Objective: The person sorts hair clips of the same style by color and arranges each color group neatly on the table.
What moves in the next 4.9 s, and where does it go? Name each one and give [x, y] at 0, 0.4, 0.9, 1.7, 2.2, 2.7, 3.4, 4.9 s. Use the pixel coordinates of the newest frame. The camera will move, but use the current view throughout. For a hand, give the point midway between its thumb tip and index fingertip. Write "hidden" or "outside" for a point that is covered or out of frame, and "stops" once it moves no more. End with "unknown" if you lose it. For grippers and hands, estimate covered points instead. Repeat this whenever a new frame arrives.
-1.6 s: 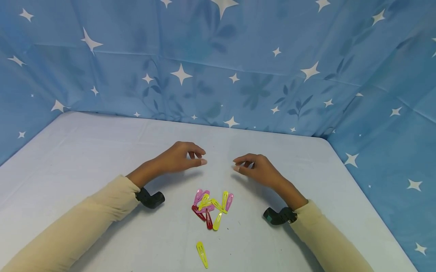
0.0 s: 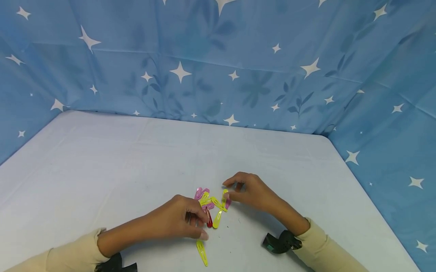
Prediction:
yellow snap hair clip: [202, 252] [203, 252] [202, 252] [199, 255] [203, 242] [200, 229] [200, 212] [201, 168]
yellow snap hair clip: [224, 197] [224, 197] [224, 197] [224, 198] [225, 197] [225, 197] [225, 193] [227, 171]
left hand: [210, 233] [206, 244] [207, 246] [210, 252] [208, 238] [212, 227] [210, 207] [207, 164]
right hand: [228, 193] [227, 193] [227, 193] [227, 194] [226, 196] [228, 196] [228, 188] [230, 165]

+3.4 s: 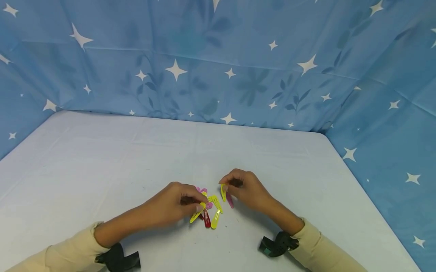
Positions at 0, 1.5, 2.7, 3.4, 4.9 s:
yellow snap hair clip: [198, 212] [199, 167] [203, 150] stops
yellow snap hair clip: [223, 193] [225, 170] [215, 152] [211, 150] [209, 150]
left hand: [207, 207] [204, 163] [207, 146] [208, 146] [209, 150]
right hand: [225, 188] [227, 165] [218, 145] [215, 144] [213, 145]

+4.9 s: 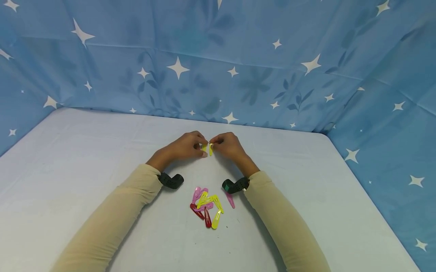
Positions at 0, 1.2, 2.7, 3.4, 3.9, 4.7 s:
yellow snap hair clip: [218, 204] [218, 204] [217, 201] [218, 202] [220, 198] [223, 183]
right hand: [215, 144] [222, 159] [218, 201] [218, 200] [220, 195] [225, 179]

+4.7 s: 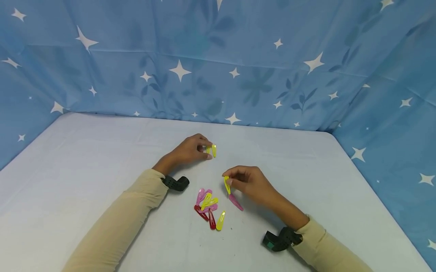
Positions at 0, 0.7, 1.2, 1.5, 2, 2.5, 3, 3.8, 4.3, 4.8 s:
yellow snap hair clip: [227, 184] [229, 168] [228, 158] [224, 156] [222, 151] stops
right hand: [228, 181] [232, 163] [232, 153] [228, 151] [226, 147] [223, 145] [223, 147] [224, 145] [230, 140] [227, 145]

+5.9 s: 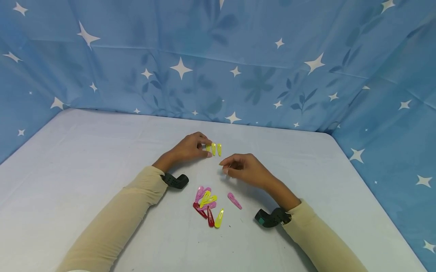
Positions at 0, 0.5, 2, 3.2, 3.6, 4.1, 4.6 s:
yellow snap hair clip: [219, 219] [219, 219] [219, 220] [224, 209] [226, 204] [231, 187] [232, 174]
right hand: [226, 169] [227, 183] [218, 223] [222, 209] [226, 202] [234, 183] [235, 170]

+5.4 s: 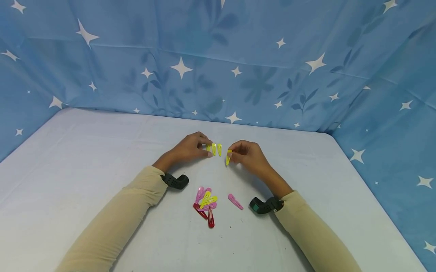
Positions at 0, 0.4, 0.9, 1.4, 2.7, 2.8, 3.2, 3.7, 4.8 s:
yellow snap hair clip: [228, 158] [226, 151] [226, 148] [225, 150] [226, 150] [226, 150] [225, 150] hidden [225, 150]
right hand: [232, 154] [230, 146] [229, 144] [229, 146] [230, 146] [230, 146] [229, 145] [220, 156] [215, 196]

